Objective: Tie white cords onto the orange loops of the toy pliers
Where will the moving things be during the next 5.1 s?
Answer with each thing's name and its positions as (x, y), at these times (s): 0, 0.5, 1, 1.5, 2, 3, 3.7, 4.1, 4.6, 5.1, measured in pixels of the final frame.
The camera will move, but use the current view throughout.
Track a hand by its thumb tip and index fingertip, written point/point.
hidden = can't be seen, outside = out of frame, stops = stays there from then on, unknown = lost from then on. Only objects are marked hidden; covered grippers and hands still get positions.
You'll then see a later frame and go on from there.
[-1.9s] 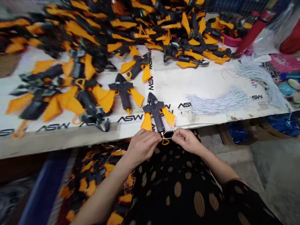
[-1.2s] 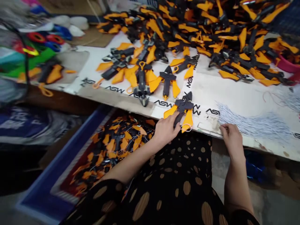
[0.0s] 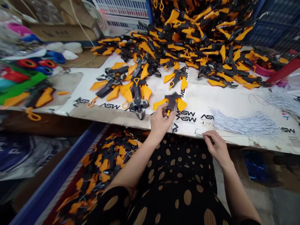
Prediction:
black and orange toy pliers: (171, 103) (188, 118) (187, 117) (186, 118) (187, 116) stops
white cord: (200, 134) (186, 139) (184, 139) (183, 139) (183, 138) (168, 136) (169, 131) (171, 129) (160, 138) (168, 137)
left hand: (171, 114)/(167, 107) (183, 142)/(181, 141) (183, 143)/(181, 141) (183, 143)/(181, 142) (184, 140)/(183, 139) (165, 136)/(166, 140) (170, 132)/(170, 129) (170, 132)/(171, 133) (155, 139)/(157, 142) (166, 140)/(168, 140)
right hand: (205, 138)/(202, 136) (190, 141)/(187, 141) (187, 140)/(185, 141) (185, 139)/(184, 141) (185, 139)/(183, 137) (171, 137)/(169, 137) (173, 130)/(173, 131) (171, 133)/(169, 128) (164, 138)/(161, 137) (167, 139)/(169, 138)

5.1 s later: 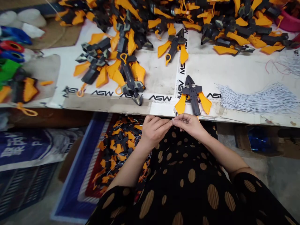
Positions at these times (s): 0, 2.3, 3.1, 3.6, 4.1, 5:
left hand: (170, 124)/(172, 124) (170, 123)/(172, 119) (176, 127)/(173, 125) (175, 125)/(178, 125) (170, 125)/(170, 125) (179, 119)/(182, 118)

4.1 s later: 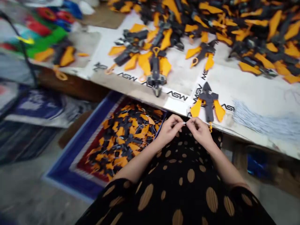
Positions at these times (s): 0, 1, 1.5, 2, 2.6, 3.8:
black and orange toy pliers: (209, 103) (209, 103) (206, 98) (202, 102) (209, 102) (207, 101)
white cord: (185, 123) (188, 124) (196, 129) (204, 133) (198, 133) (208, 130)
left hand: (183, 123)/(182, 123) (193, 120)/(195, 119) (210, 125)/(215, 120) (213, 125)/(215, 123) (211, 120)/(209, 119) (217, 115)/(220, 110)

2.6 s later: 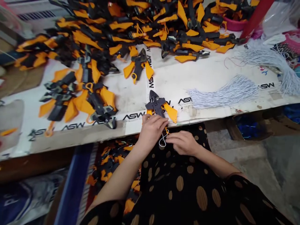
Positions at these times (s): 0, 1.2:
white cord: (163, 141) (175, 130)
left hand: (169, 121)/(170, 121) (175, 113)/(177, 106)
right hand: (173, 141)/(164, 140) (184, 116)/(183, 118)

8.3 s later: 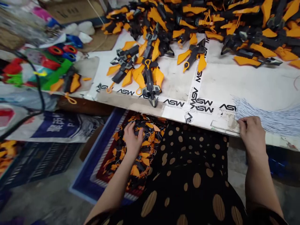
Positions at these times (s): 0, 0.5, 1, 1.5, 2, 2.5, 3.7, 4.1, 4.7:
black and orange toy pliers: (150, 83) (151, 87) (189, 101) (202, 105) (203, 103) (202, 105) (201, 105) (199, 107) (203, 104)
white cord: (236, 119) (238, 120) (225, 125) (210, 130) (202, 129) (196, 127) (199, 123) (194, 126) (187, 131)
left hand: (142, 129)/(135, 123) (152, 101)/(147, 96) (172, 66)/(182, 79) (195, 100)/(196, 99) (198, 125)/(193, 124) (194, 130)/(194, 128) (198, 125)/(198, 124) (197, 125)/(199, 125) (184, 129)/(185, 133)

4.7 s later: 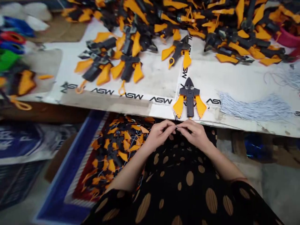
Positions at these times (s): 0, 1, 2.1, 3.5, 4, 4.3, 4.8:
black and orange toy pliers: (190, 98) (188, 95) (182, 97) (179, 101) stops
white cord: (176, 127) (176, 116) (171, 115) (179, 120) (178, 120) (179, 122) (180, 122)
left hand: (174, 125)/(174, 129) (176, 117)/(176, 114) (166, 115)/(167, 116) (178, 125)/(178, 124) (177, 125)/(176, 125) (177, 128)/(175, 125) (180, 122)/(178, 123)
right hand: (178, 128)/(174, 127) (182, 114)/(182, 116) (178, 118)/(176, 112) (179, 121)/(181, 121) (179, 124)/(183, 120) (180, 122)/(184, 123) (182, 125)/(183, 122)

